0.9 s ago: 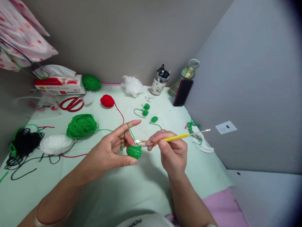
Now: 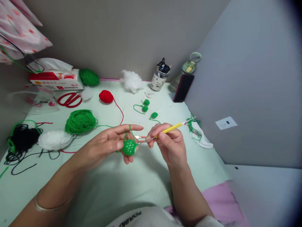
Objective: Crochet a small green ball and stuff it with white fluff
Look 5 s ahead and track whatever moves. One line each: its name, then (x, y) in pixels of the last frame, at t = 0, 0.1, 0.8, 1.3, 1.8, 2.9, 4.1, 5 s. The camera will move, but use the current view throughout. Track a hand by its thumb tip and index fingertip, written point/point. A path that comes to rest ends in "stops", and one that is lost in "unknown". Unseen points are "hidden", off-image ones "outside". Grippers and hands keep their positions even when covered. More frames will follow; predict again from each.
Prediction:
yellow-handled crochet hook: (170, 129) (169, 129) (168, 130) (170, 134) (164, 144) (154, 182) (168, 130) (166, 142)
green crochet ball piece with stitch marker: (129, 148) (130, 148) (134, 145) (133, 146) (130, 144) (140, 145) (131, 148) (135, 142)
left hand: (126, 141)/(142, 127) (127, 143)/(143, 127) (137, 148)/(142, 125) (133, 148)/(142, 131) (130, 145)/(136, 143) (141, 139)/(145, 123) (132, 145)/(143, 128) (137, 145)/(141, 124)
right hand: (158, 132)/(153, 135) (158, 132)/(153, 135) (154, 134)/(147, 136) (154, 139)/(146, 142) (143, 145)/(135, 147) (140, 153)/(132, 159) (158, 134)/(152, 136) (147, 140)/(141, 140)

